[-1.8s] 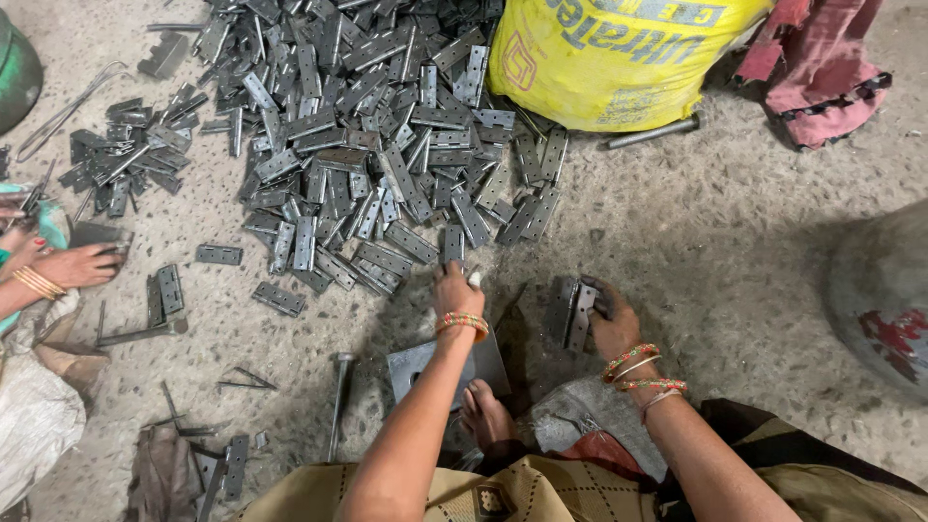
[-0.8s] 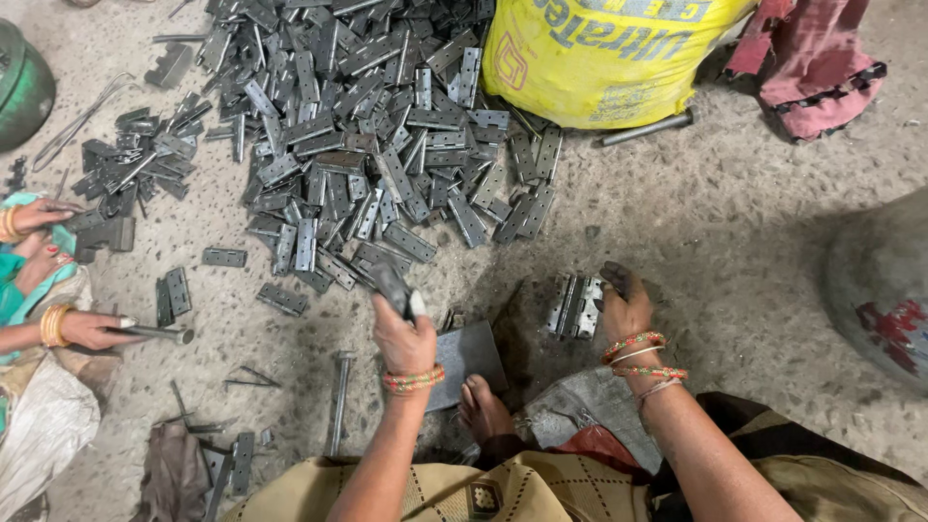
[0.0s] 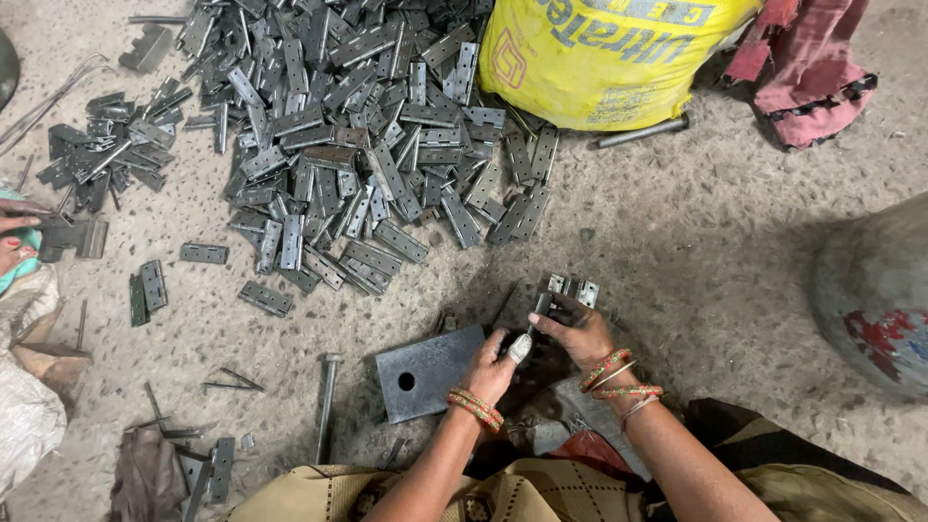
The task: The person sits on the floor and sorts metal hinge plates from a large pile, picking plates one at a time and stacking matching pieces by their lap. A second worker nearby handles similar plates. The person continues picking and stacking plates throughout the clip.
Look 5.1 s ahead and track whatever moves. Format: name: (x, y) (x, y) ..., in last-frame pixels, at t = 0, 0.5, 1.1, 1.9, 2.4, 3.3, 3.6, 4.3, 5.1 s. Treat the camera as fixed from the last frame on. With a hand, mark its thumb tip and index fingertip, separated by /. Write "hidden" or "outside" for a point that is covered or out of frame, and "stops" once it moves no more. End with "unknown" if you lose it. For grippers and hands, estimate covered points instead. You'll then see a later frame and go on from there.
grey metal hinge: (534, 319) (533, 324) (559, 299) (559, 299) hidden hidden hidden hidden hidden
grey metal hinge: (460, 216) (460, 216) (458, 206) (430, 276) (527, 320) (555, 315) (559, 304) (558, 300) hidden
grey metal hinge: (508, 220) (508, 220) (508, 220) (508, 220) (508, 220) (508, 220) (508, 220) (497, 253) (490, 325)
left hand: (521, 342)/(507, 327) (513, 335)/(514, 329) (476, 235)/(448, 216) (437, 322)/(433, 299) (520, 354)/(516, 339) (538, 352)/(516, 318) (528, 307)/(522, 292) (492, 261)/(492, 261) (485, 362)/(474, 340)
right hand: (536, 320)/(545, 301) (550, 319)/(548, 293) (580, 294)/(590, 268) (592, 295)/(593, 273) (539, 314)/(538, 304) (573, 308)/(577, 295) (587, 298)/(590, 287) (591, 295)/(594, 277) (534, 326)/(542, 310)

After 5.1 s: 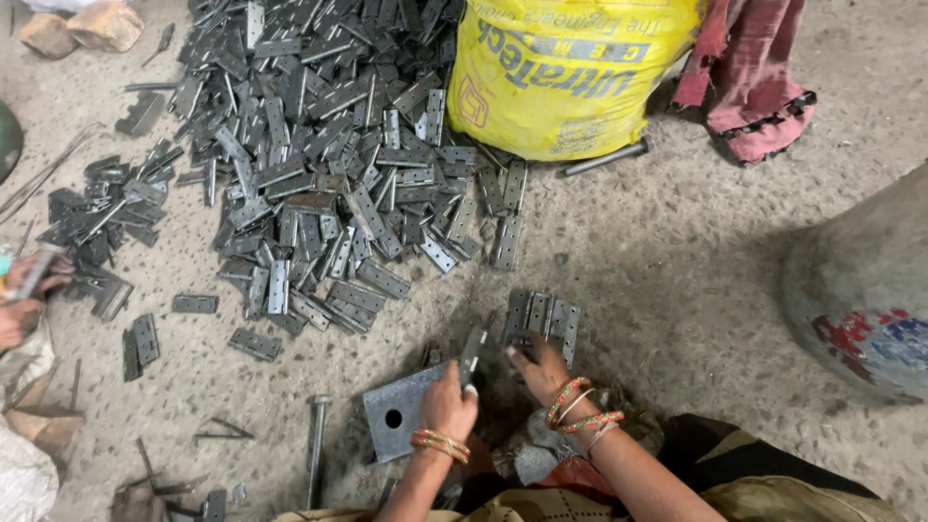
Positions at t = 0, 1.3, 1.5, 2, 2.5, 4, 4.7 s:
grey metal hinge: (471, 352) (511, 346) (541, 335) hidden hidden hidden hidden
grey metal hinge: (506, 242) (506, 242) (506, 242) (507, 233) (449, 293) (516, 352) hidden
left hand: (466, 390)/(454, 368) (486, 354)/(484, 341) (498, 324)/(492, 309) (510, 264)/(494, 238) (436, 310)/(440, 301) (512, 389)/(477, 354) (464, 252)/(458, 237)
right hand: (513, 350)/(521, 333) (528, 342)/(525, 307) (551, 327)/(552, 296) (564, 318)/(578, 283) (590, 307)/(597, 283) (533, 342)/(536, 331) (569, 319)/(578, 305)

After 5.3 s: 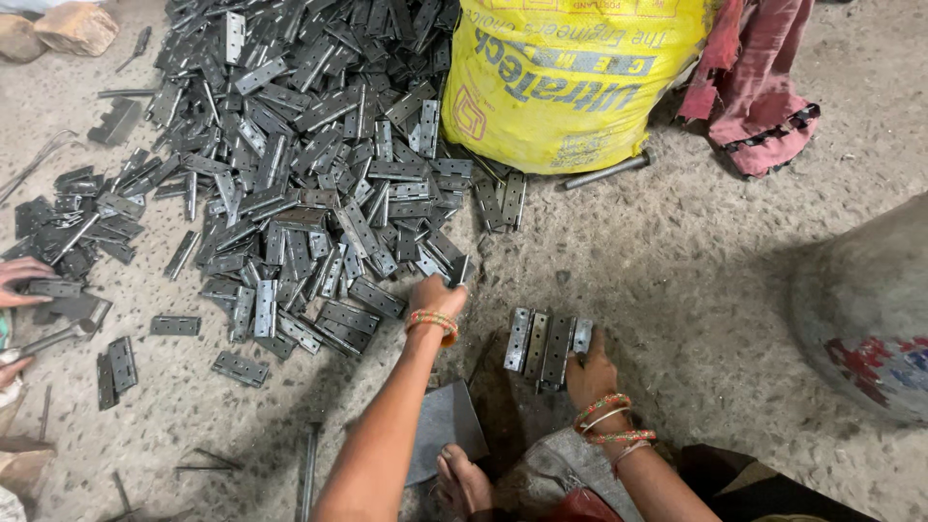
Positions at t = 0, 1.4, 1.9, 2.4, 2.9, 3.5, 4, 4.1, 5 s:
dull metal hinge: (458, 271) (541, 456) (557, 486) (541, 433) hidden hidden hidden hidden hidden
left hand: (458, 290)/(445, 287) (536, 509)/(506, 472) outside/(529, 488) (504, 456)/(490, 432) (527, 410)/(532, 380) (530, 362)/(492, 341) (540, 368)/(501, 337) (538, 370)/(503, 340) (522, 356)/(504, 328)
right hand: (573, 355)/(601, 327) (540, 456)/(531, 435) (572, 477)/(564, 451) (556, 424)/(555, 412) (563, 357)/(591, 358) (544, 363)/(582, 365) (546, 366)/(579, 356) (544, 369)/(576, 362) (539, 362)/(554, 319)

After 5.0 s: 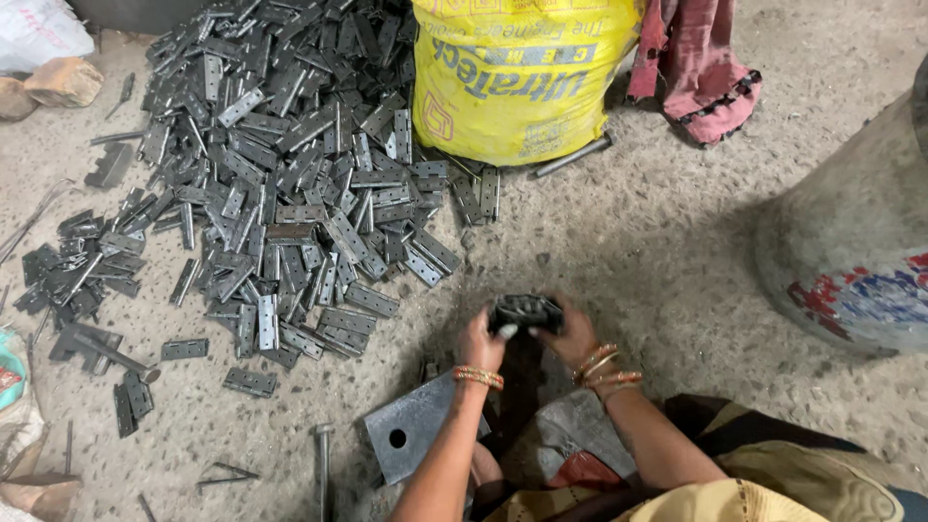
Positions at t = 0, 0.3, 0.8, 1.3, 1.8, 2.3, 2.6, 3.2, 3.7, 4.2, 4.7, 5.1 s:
stack of metal hinges: (525, 313) (526, 315) (535, 319) (582, 320) outside hidden hidden hidden hidden hidden hidden hidden
left hand: (514, 324)/(495, 300) (512, 329)/(504, 303) (523, 322)/(512, 303) (551, 313)/(547, 296) (701, 453)/(692, 393) (544, 423)/(544, 388) (406, 430)/(382, 415) (318, 467)/(318, 458) (336, 459)/(335, 454) (402, 380)/(404, 370) (437, 221)/(440, 216) (427, 251)/(429, 255)
right hand: (529, 326)/(537, 286) (525, 327)/(531, 289) (532, 311)/(536, 305) (598, 309)/(577, 303) outside outside (774, 223)/(775, 146) (184, 331)/(180, 276) (521, 258)/(523, 234) (513, 282)/(516, 269) (488, 252)/(492, 237) (495, 256)/(497, 240)

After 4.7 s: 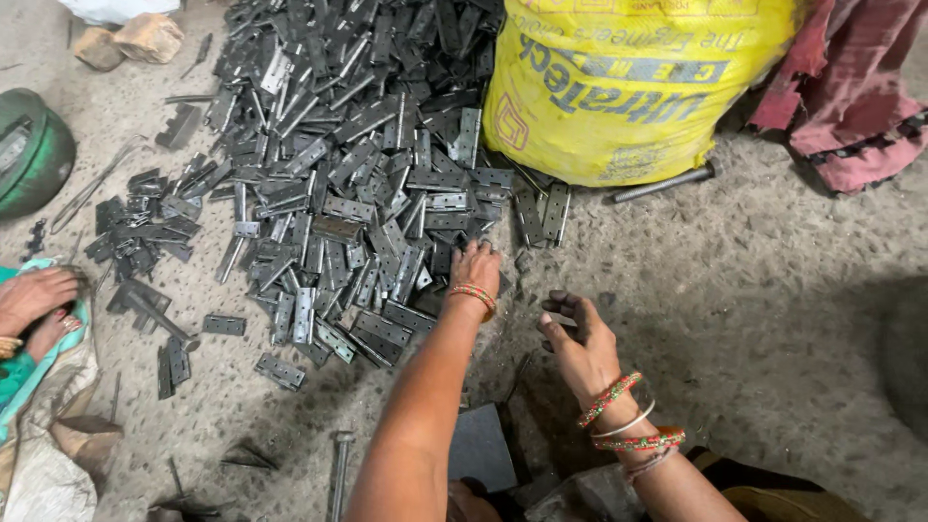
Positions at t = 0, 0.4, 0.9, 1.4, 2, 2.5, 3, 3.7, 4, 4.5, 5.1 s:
long steel bolt: (339, 476) (339, 476) (339, 476) (339, 460) (342, 414) (290, 354) (340, 393) (290, 356) (406, 447) (212, 333) (235, 413)
dark metal hinge: hidden (495, 305) (525, 391) (497, 397) (431, 409) (439, 428) (441, 430) (440, 439) (445, 437) (461, 435) (448, 452)
left hand: (493, 259)/(497, 252) (477, 293)/(479, 295) (496, 430)/(489, 402) (328, 516)/outside (325, 454)/(331, 454) (299, 482)/(266, 456) (329, 490)/(315, 456) (304, 481)/(272, 445) (391, 509)/(385, 468) (280, 490)/(222, 469) outside/(236, 495)
right hand: (547, 319)/(554, 298) (555, 325)/(561, 303) (510, 394)/(519, 383) (495, 424)/(502, 376) (441, 422)/(420, 389) (437, 428)/(428, 403) (452, 428)/(446, 405) (452, 429)/(444, 410) (455, 431)/(453, 415) (469, 429)/(474, 420) (464, 455)/(468, 437)

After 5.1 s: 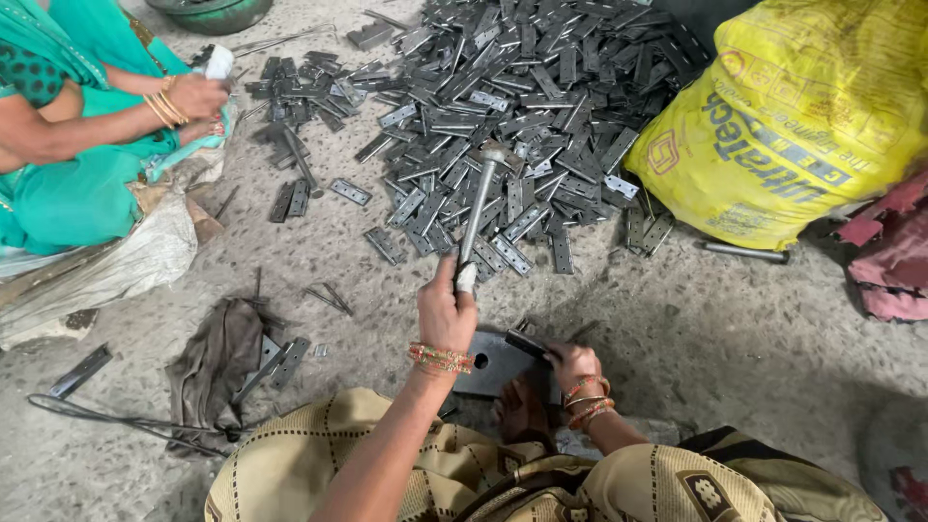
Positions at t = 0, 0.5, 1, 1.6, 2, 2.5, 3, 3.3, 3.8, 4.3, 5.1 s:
long steel bolt: (477, 210) (525, 349) (517, 330) (468, 324) (519, 315) (506, 325) (514, 314) (476, 324) (385, 319) (385, 319) hidden
dark metal hinge: (529, 345) (535, 363) (530, 352) (534, 348) (533, 348) (531, 351) (534, 350) (539, 353) hidden hidden outside
left hand: (462, 281)/(457, 259) (489, 379)/(485, 370) (485, 357)/(478, 345) (474, 337)/(476, 331) (488, 352)/(479, 333) (480, 367)/(472, 363) (505, 338)/(502, 330) (466, 350)/(461, 357) (461, 305)/(463, 299) (342, 386)/(338, 360) outside
right hand: (544, 350)/(549, 341) (545, 367)/(549, 358) (543, 369)/(547, 362) (544, 359)/(551, 358) (544, 367)/(552, 362) (544, 363)/(551, 361) (547, 361)/(556, 361) (550, 366)/(563, 356) unknown

